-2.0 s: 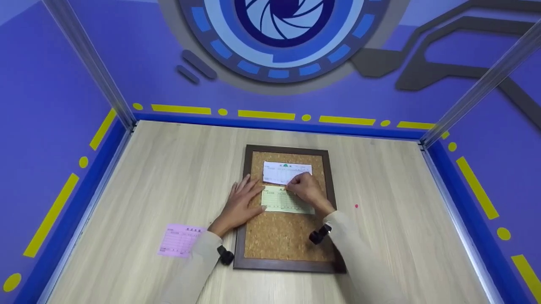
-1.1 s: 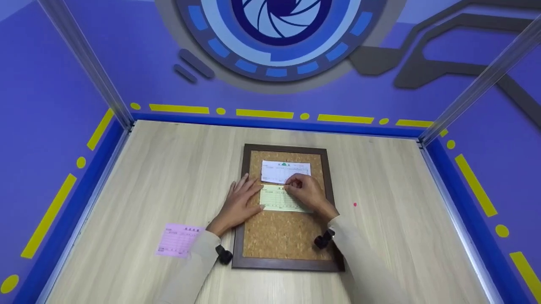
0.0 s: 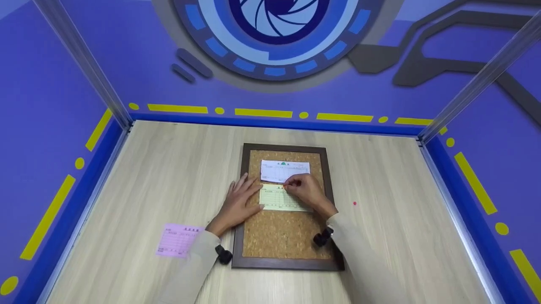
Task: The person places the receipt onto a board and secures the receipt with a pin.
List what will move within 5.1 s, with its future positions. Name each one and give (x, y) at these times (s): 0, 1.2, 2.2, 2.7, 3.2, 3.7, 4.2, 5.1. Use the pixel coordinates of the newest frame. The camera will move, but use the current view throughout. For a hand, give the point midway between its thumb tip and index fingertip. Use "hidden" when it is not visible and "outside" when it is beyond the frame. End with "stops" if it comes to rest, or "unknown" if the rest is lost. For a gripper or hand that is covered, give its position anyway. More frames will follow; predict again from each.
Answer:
right hand: (288, 190) (292, 187) (317, 185) (322, 184) (324, 188) (327, 188) (328, 192) (329, 193)

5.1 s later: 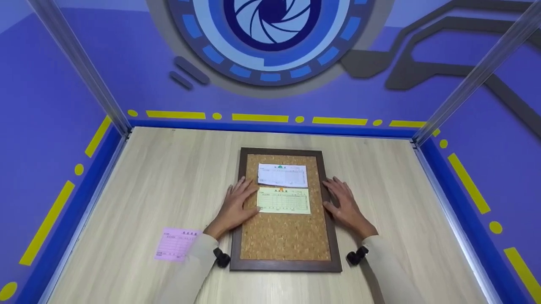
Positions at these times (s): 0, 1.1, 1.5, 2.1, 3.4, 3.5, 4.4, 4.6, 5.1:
left hand: (262, 200) (231, 192) (222, 197) (206, 204) (183, 213) (181, 214) (173, 223) stops

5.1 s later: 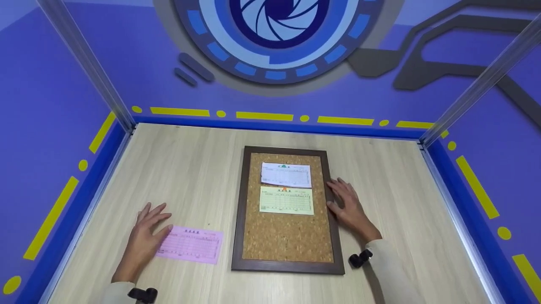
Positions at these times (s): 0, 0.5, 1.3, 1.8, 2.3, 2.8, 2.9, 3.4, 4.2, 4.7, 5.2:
pink receipt: (191, 244) (190, 244) (188, 240) (189, 238) (188, 239) (189, 237) (189, 236) (190, 233) (191, 230) (188, 230) (187, 224)

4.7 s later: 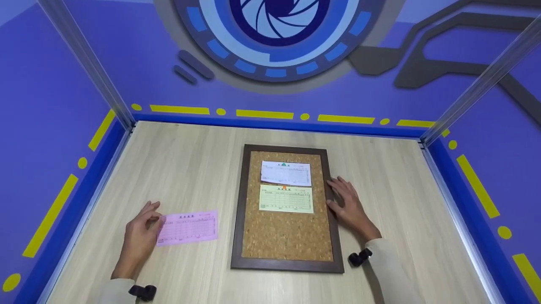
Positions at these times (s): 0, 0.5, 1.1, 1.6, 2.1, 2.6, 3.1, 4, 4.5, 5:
pink receipt: (188, 228) (187, 222) (183, 223) (182, 222) (179, 218) (182, 216) (188, 214) (199, 210) (204, 210) (210, 208)
left hand: (169, 222) (166, 216) (162, 215) (162, 213) (160, 209) (163, 206) (170, 204) (181, 200) (187, 199) (195, 197)

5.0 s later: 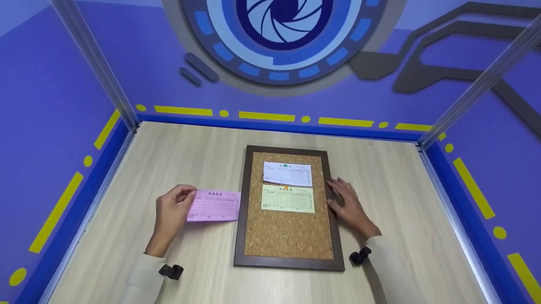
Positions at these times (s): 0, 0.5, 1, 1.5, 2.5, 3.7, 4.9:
pink receipt: (214, 206) (214, 202) (223, 200) (233, 198) (250, 200) (267, 203) (276, 202)
left hand: (199, 195) (199, 191) (207, 189) (219, 185) (237, 186) (255, 188) (262, 186)
right hand: (329, 194) (330, 194) (331, 194) (330, 195) (320, 196) (299, 208) (304, 210)

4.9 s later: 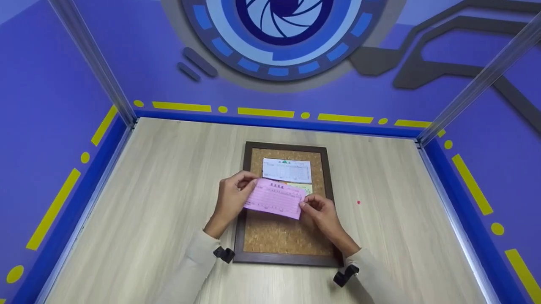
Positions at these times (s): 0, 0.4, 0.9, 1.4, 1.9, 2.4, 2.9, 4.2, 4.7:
pink receipt: (276, 198) (277, 201) (278, 203) (279, 204) (281, 206) (285, 210) (288, 213) (288, 218) (287, 218)
left hand: (261, 183) (261, 186) (260, 189) (259, 190) (261, 194) (263, 198) (265, 202) (266, 208) (265, 207)
right hand: (304, 207) (307, 208) (308, 207) (309, 209) (312, 212) (314, 214) (317, 217) (317, 222) (317, 224)

